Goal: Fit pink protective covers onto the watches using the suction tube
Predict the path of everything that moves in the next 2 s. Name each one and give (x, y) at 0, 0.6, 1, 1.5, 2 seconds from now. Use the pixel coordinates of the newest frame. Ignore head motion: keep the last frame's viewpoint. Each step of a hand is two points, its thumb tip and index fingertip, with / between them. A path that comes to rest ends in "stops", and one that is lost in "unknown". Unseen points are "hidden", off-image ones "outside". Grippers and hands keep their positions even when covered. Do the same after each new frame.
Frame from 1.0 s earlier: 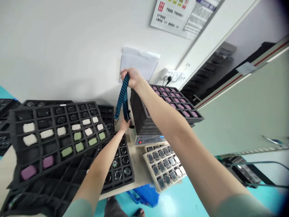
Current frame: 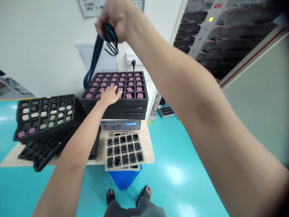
blue and black bungee cord with hooks: (98, 49) (112, 66) (81, 84) (86, 145) (88, 150)
left hand: (120, 92)/(117, 89) (121, 97)/(116, 92) (127, 173)/(121, 175) (60, 199)/(59, 200) (40, 172)/(46, 170)
right hand: (104, 23)/(98, 19) (124, 54)/(123, 52) (66, 73)/(53, 59) (77, 165)/(73, 162) (89, 170)/(89, 166)

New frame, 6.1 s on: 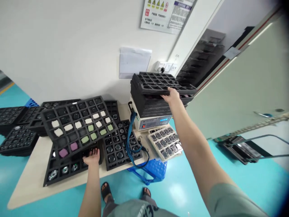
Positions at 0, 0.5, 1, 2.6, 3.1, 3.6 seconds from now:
blue and black bungee cord with hooks: (129, 140) (129, 140) (134, 142) hidden (121, 79) (143, 62)
empty black foam grid tray: (163, 83) (170, 88) stops
left hand: (83, 155)/(90, 147) (132, 160)/(129, 162) (141, 161)/(143, 160) unknown
right hand: (171, 88)/(170, 87) (154, 160)/(148, 153) (148, 160)/(143, 159) (178, 84)/(171, 81) (187, 95)/(179, 96) (187, 91)/(182, 92)

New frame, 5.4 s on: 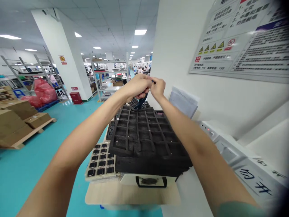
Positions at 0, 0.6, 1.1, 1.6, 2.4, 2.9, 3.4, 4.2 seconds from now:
blue and black bungee cord with hooks: (142, 101) (140, 102) (144, 105) (148, 108) (168, 87) (160, 107) (156, 100) (154, 91)
left hand: (150, 90)/(152, 84) (143, 79)/(145, 78) unknown
right hand: (151, 82)/(146, 80) (156, 90)/(160, 91) unknown

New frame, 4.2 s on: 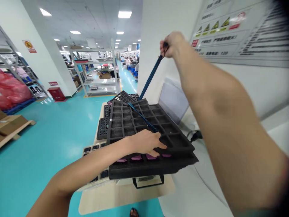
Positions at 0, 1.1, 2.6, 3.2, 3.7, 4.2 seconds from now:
blue and black bungee cord with hooks: (147, 86) (161, 121) (153, 133) (147, 128) (150, 124) (128, 141)
left hand: (160, 157)/(167, 149) (169, 173)/(175, 153) (151, 181)/(147, 146) (144, 169)/(150, 151) (139, 177)/(146, 160) (122, 189)/(114, 152)
right hand: (161, 42)/(160, 43) (170, 185)/(168, 187) (158, 156)/(157, 160) (149, 189)/(144, 189) (149, 183)/(147, 173) (138, 205)/(136, 192)

